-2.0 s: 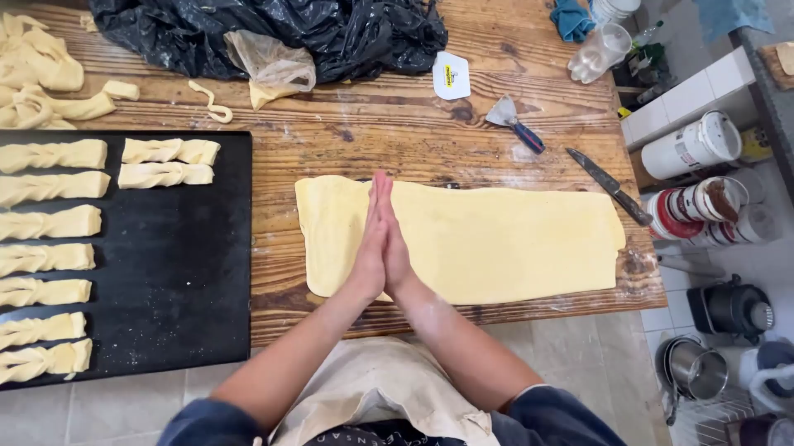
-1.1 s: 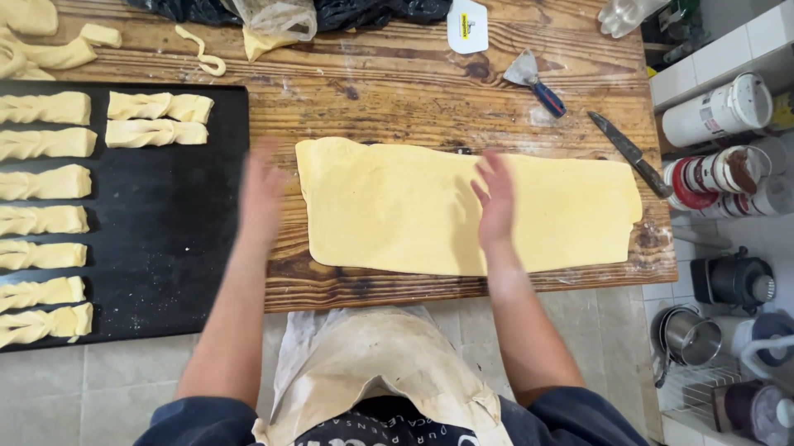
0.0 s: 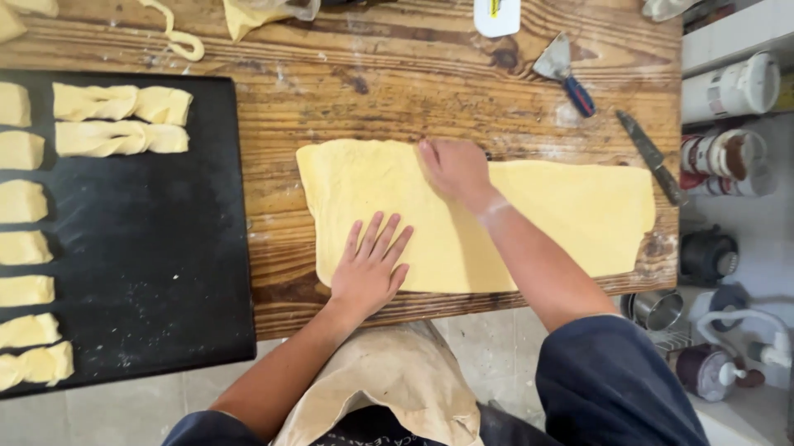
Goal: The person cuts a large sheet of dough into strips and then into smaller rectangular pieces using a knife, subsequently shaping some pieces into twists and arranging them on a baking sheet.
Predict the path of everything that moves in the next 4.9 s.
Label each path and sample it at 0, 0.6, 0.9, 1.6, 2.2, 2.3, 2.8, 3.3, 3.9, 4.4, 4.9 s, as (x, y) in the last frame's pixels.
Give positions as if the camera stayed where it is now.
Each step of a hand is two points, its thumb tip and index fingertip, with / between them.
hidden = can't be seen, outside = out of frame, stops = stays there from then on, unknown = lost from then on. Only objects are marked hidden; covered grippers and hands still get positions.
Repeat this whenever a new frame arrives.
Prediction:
large yellow dough sheet: (471, 221) (491, 217) (498, 213) (458, 217) (447, 211) (445, 213) (428, 207) (483, 212) (480, 226) (478, 216) (475, 230)
left hand: (407, 267)/(411, 230) (498, 271)/(502, 238) (531, 271)/(541, 238) (576, 276)/(585, 248) (574, 275)/(581, 243) (583, 292)/(589, 251) (577, 278)/(602, 253) (355, 260)/(317, 269) (377, 286)/(354, 258) (367, 281)/(356, 255) (358, 207)/(335, 175)
right hand: (420, 146)/(433, 160) (478, 142)/(482, 155) (524, 160)/(527, 167) (583, 141)/(580, 150) (635, 235)/(657, 239) (651, 238)/(676, 241) (645, 248)/(654, 247) (563, 236)/(567, 219) (335, 196)/(330, 158) (340, 153)/(342, 129) (661, 177)/(684, 158)

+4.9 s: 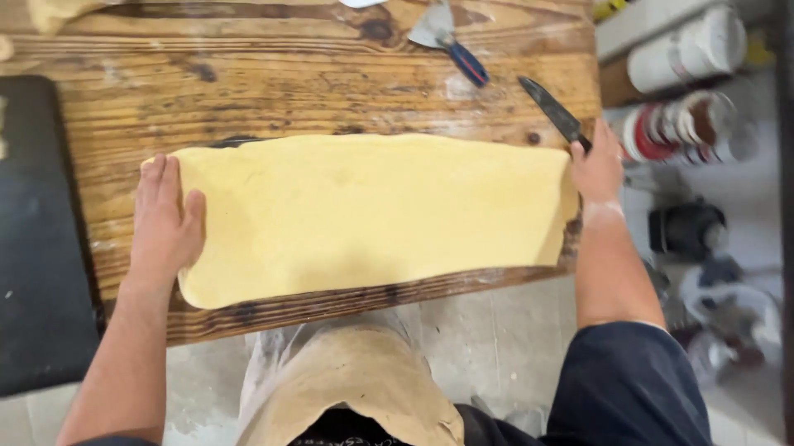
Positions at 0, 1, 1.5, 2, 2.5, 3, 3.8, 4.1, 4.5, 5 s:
large yellow dough sheet: (366, 213) (378, 191) (378, 191) (378, 191) (378, 191) (378, 191) (381, 195) (377, 195) (358, 198) (358, 198)
dark kitchen knife: (566, 124) (144, 206) (124, 213) (158, 287) (274, 320) (366, 307) (426, 284) (440, 267) (506, 280) (588, 267)
small narrow dough scrap: hidden hidden (35, 245) (35, 245) (35, 245) (126, 191) (115, 112) (115, 112) (115, 112) hidden
left hand: (194, 194)/(170, 160) (183, 122)/(170, 118) unknown
right hand: (577, 143)/(600, 119) (135, 244)/(135, 192) (110, 254)/(108, 198) (131, 318)/(155, 265) (255, 353)/(282, 306) (351, 339)/(377, 292) (419, 315)/(431, 277) (432, 295)/(442, 260) (489, 297)/(499, 273) (573, 284)/(603, 262)

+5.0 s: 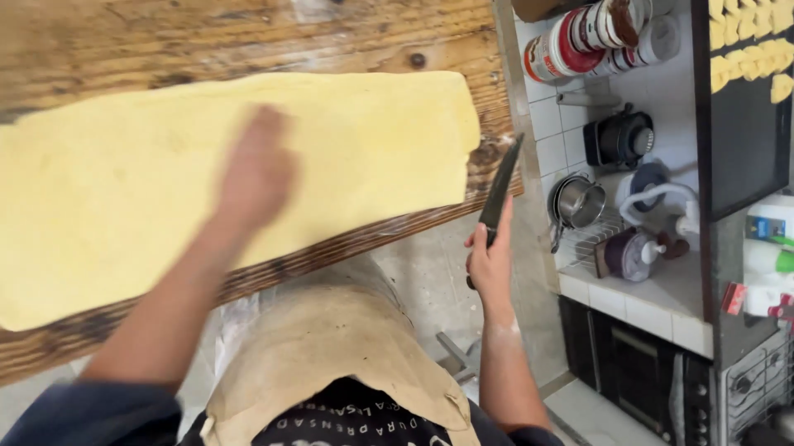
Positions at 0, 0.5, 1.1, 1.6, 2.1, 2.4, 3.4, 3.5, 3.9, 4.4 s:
large yellow dough sheet: (211, 180) (211, 180) (211, 180) (211, 180) (211, 180) (211, 180) (211, 180) (211, 180) (245, 157) (261, 152)
dark kitchen knife: (496, 204) (470, 112) (472, 165) (515, 189) (532, 186) (468, 148) (205, 198) (261, 165) (427, 118) (478, 101)
crescent-shaped dough scrap: hidden (480, 123) (480, 123) (479, 141) (419, 198) (18, 67) outside stops
left hand: (285, 156)/(275, 118) (456, 114)/(448, 75) (463, 113)/(459, 75) (460, 122)/(477, 101) (375, 156)/(376, 169) (32, 111)/outside (87, 342)/(60, 341) (175, 320)/(150, 308) (296, 242)/(285, 247) (348, 209)/(337, 213)
right hand: (481, 226)/(510, 197) (465, 141)/(478, 101) (475, 215)/(479, 177) (512, 213)/(527, 174) (521, 208)/(544, 171) (466, 178)/(475, 129) (241, 218)/(191, 177) (293, 185)/(249, 142) (450, 137)/(422, 99) (496, 121)/(476, 83)

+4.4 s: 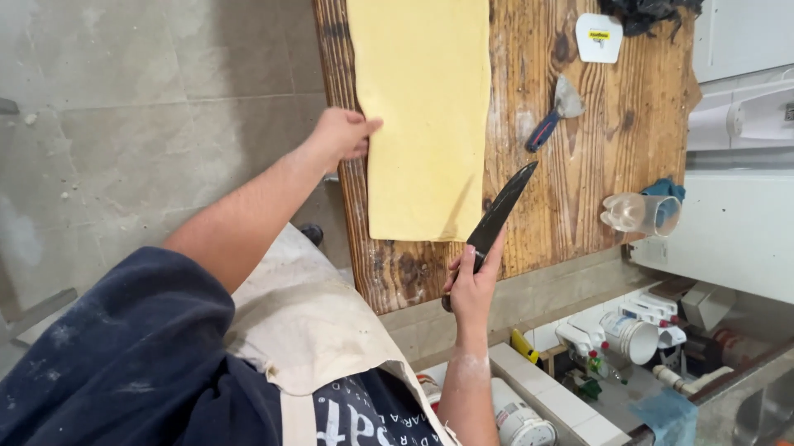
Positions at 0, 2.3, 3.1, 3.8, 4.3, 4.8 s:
large yellow dough sheet: (422, 68) (436, 91) stops
dark kitchen knife: (491, 228) outside (362, 50) (370, 164) (375, 220) (508, 285)
long thin dough trimming: hidden outside outside (358, 119) (364, 141) (538, 271)
left hand: (377, 120)/(362, 119) outside outside (343, 49)/(341, 32) (357, 68)/(355, 76) (491, 267)/(501, 272)
right hand: (473, 248)/(505, 226) outside (364, 99)/(372, 59) (377, 223)/(381, 180) (372, 264)/(388, 225) (439, 290)/(485, 279)

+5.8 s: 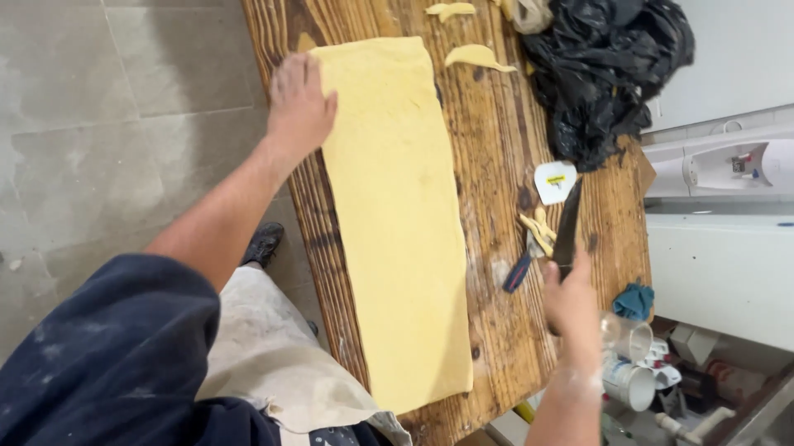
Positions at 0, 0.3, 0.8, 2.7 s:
dark kitchen knife: (566, 248) (400, 144) (353, 91) (374, 285)
left hand: (333, 95)/(315, 62) (320, 57)/(321, 56) (313, 76)/(298, 38) (360, 236)/(353, 199)
right hand: (548, 265)/(568, 247) (395, 172)/(413, 137) (354, 127)/(365, 86) (375, 322)/(382, 283)

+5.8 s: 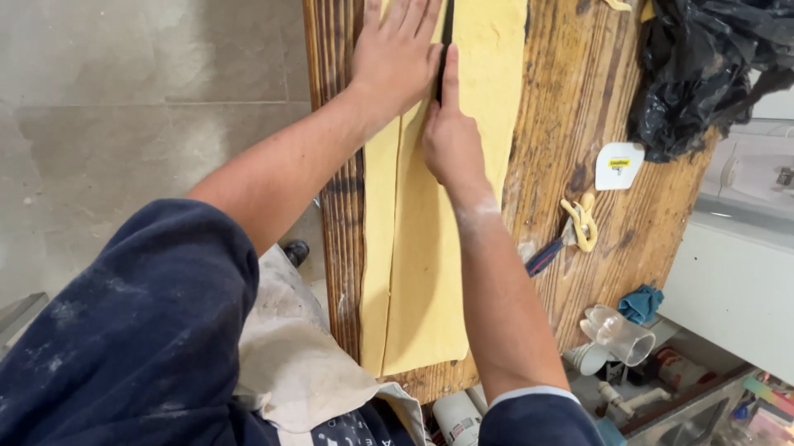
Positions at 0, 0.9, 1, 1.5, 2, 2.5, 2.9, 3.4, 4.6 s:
dark kitchen knife: (444, 52) (434, 213) (431, 252) (421, 332) (412, 370) (480, 411) (510, 205) (513, 3) (495, 114)
left hand: (443, 43)/outside (431, 183)/(430, 137) (428, 184)/(423, 148) (423, 291)/(427, 250) (407, 350)/(413, 309) (425, 411)/(460, 399) (440, 229)/(446, 217) outside (496, 83)/(486, 46)
right hand: (433, 100)/(459, 50) (427, 253)/(446, 210) (424, 291)/(443, 249) (413, 366)/(430, 330) (400, 407)/(413, 375) (463, 432)/(493, 407) (496, 230)/(526, 193) (508, 20)/outside (482, 158)/(508, 117)

